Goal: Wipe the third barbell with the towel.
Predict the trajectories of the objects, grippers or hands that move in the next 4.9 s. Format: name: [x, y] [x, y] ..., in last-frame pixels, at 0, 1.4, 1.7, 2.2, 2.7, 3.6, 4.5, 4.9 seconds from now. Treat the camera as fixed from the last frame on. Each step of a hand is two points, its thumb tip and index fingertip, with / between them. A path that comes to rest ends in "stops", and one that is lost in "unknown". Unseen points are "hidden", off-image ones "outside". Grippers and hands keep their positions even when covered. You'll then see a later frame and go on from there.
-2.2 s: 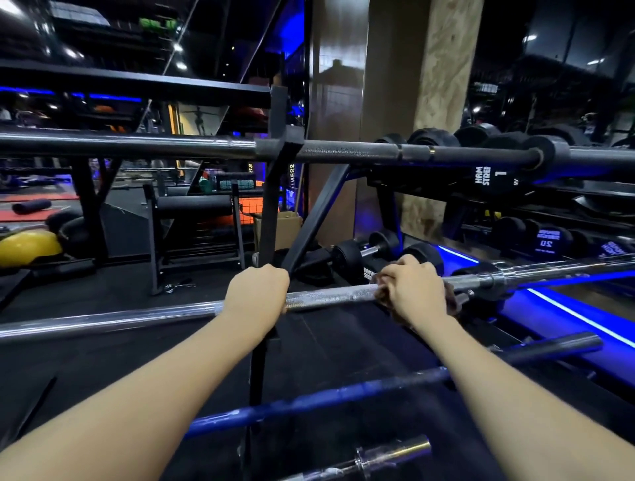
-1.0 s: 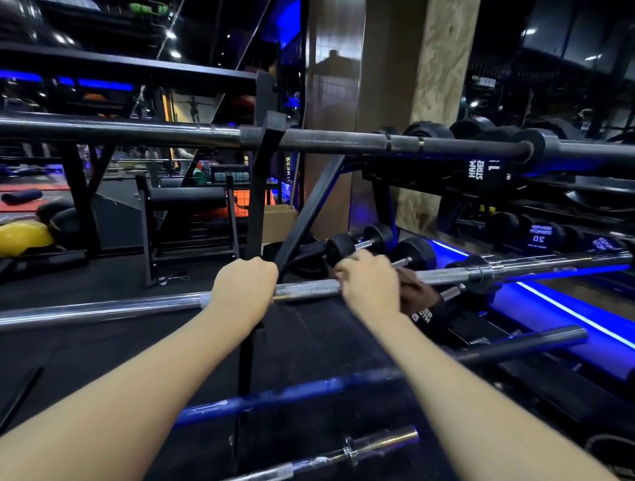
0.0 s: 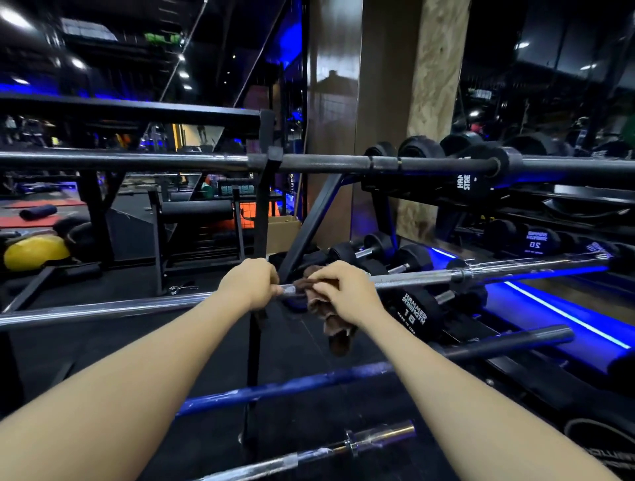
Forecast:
brown towel: [327, 311] [390, 418] [397, 405] [440, 396] [442, 386] [427, 332] [338, 273] [339, 277]
left hand: [283, 288]/[276, 285] [415, 413]/[395, 320] [403, 319]/[400, 321] [405, 309]/[413, 319] [421, 348]/[390, 319] [414, 264]/[421, 284] [290, 287]/[286, 270] [282, 289]/[281, 274]
right hand: [316, 284]/[308, 280] [392, 320]/[386, 316] [411, 346]/[413, 337] [460, 361]/[454, 352] [460, 338]/[457, 339] [420, 304]/[401, 289] [343, 283]/[347, 268] [324, 296]/[327, 261]

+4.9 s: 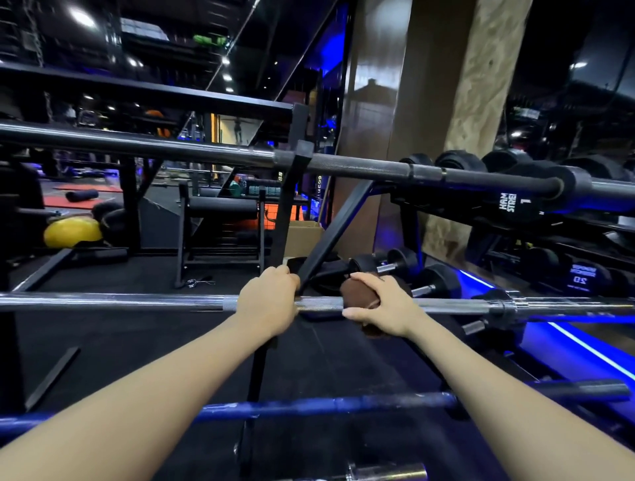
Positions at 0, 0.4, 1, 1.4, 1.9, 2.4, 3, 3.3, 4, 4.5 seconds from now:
brown towel: [359, 296] [317, 298] [318, 290] [318, 300] [305, 299] [331, 312] [351, 303] [386, 305] [313, 302] [354, 287]
left hand: [294, 301]/[295, 284] [285, 304]/[292, 295] [284, 308]/[294, 293] [288, 308]/[296, 297] [283, 305]/[292, 300] [285, 307]/[296, 295] [283, 305]/[293, 291] [286, 302]/[296, 291] [283, 306]/[294, 299] [290, 311]/[296, 293]
right hand: [340, 315]/[347, 275] [307, 288]/[307, 272] [311, 277]/[320, 276] [302, 278]/[316, 279] [296, 273]/[304, 271] [317, 292]/[334, 292] [340, 275]/[352, 284] [374, 273]/[387, 280] [306, 286]/[318, 288] [341, 291]/[351, 298]

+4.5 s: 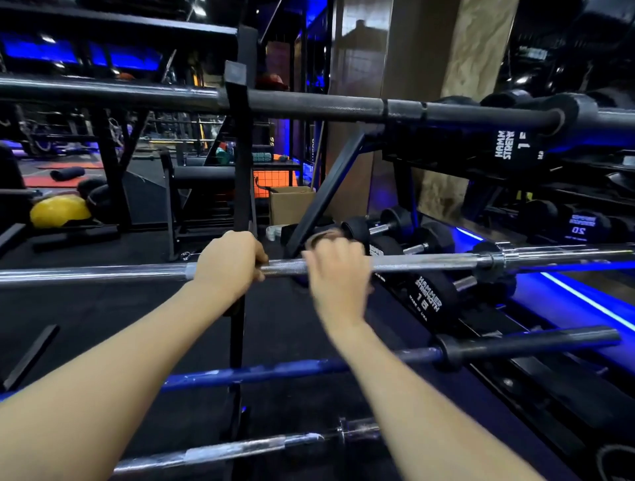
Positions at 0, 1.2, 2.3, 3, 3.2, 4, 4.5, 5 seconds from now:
brown towel: [327, 246] [334, 271] [460, 262] [391, 260] [456, 270] [403, 276] [411, 270] [416, 266]
left hand: [261, 276]/[268, 257] [252, 274]/[263, 258] [372, 274]/[366, 266] [367, 262]/[363, 255] [375, 272]/[367, 261] [374, 268]/[367, 259] stops
right hand: [313, 251]/[325, 258] [319, 232]/[329, 241] [452, 237]/[460, 249] [386, 251]/[392, 261] [459, 240]/[466, 251] [403, 251]/[411, 265] [398, 232]/[407, 242] [404, 227]/[412, 239]

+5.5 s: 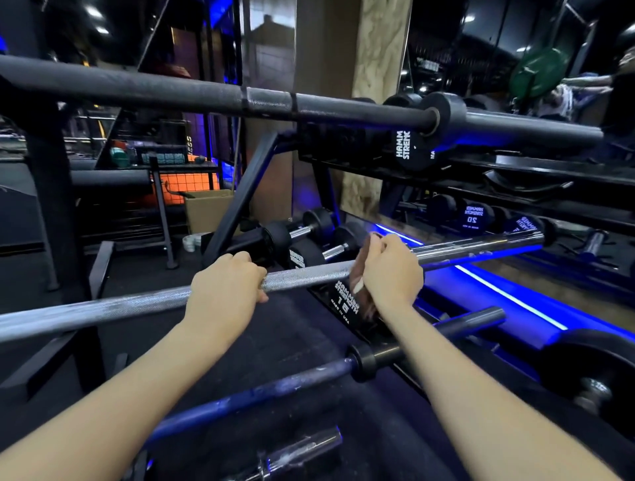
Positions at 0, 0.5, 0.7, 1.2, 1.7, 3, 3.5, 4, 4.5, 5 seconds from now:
brown towel: [364, 280] [351, 273] [309, 294] [308, 279] [355, 285] [287, 299] [315, 303] [338, 293] [367, 288] [360, 286]
left hand: [269, 284]/[257, 285] [268, 284]/[254, 284] [270, 286]/[257, 279] [272, 284]/[261, 275] [274, 284]/[260, 276] [268, 284]/[265, 271] [267, 290]/[256, 274] [263, 292]/[255, 278] [264, 289]/[257, 275] [272, 286]/[261, 273]
right hand: [380, 234]/[382, 248] [371, 221]/[376, 231] [309, 249]/[322, 253] [294, 271]/[309, 272] [351, 256]/[349, 256] [278, 279]/[275, 278] [310, 269]/[306, 272] [324, 244]/[330, 251] [366, 249]/[364, 257] [361, 256]/[358, 253]

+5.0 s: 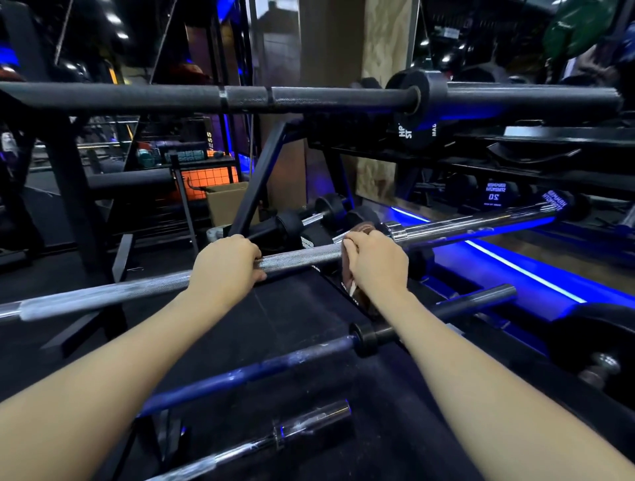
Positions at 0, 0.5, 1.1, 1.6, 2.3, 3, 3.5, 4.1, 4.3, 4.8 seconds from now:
brown towel: [352, 265] [394, 258] [418, 252] [421, 243] [421, 250] [447, 246] [449, 245] [478, 237] [432, 240] [471, 223]
left hand: [267, 267]/[257, 256] [361, 241]/[355, 234] [388, 235]/[372, 234] [413, 258]/[391, 224] [412, 263]/[390, 229] [414, 263]/[389, 218] [414, 261]/[385, 223] [416, 261]/[387, 225] [426, 242]/[397, 231] [461, 229]/[443, 219]
right hand: [351, 236]/[350, 234] [394, 213]/[390, 216] [401, 212]/[399, 221] [409, 212]/[412, 219] [404, 213]/[405, 221] [441, 212]/[442, 217] [442, 211]/[447, 213] [478, 201]/[482, 208] [420, 213]/[422, 219] [467, 210]/[463, 218]

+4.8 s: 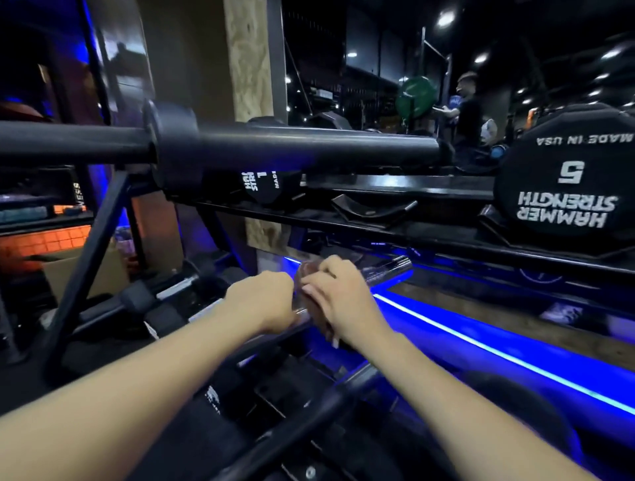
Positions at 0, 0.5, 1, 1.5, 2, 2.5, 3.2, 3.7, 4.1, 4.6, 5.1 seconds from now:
brown towel: [316, 300] [347, 299] [383, 294] [356, 300] [240, 351] [225, 365] [227, 375] [235, 371] [362, 303] [379, 295] [315, 335]
left hand: [304, 312]/[286, 296] [298, 322]/[286, 298] [304, 324]/[287, 301] [300, 324]/[285, 302] [213, 362]/[194, 318] [206, 396]/[179, 347] [201, 393]/[169, 356] [224, 388]/[198, 335] [299, 312]/[281, 285] [283, 327]/[270, 291] [219, 397]/[192, 322]
right hand: [307, 285]/[310, 292] [343, 279]/[347, 283] [403, 262]/[402, 260] [356, 269]/[355, 262] [222, 313]/[228, 291] [215, 319]/[209, 309] [213, 322]/[202, 308] [201, 320]/[199, 313] [353, 263]/[345, 260] [405, 263]/[408, 272] [310, 292]/[315, 274]

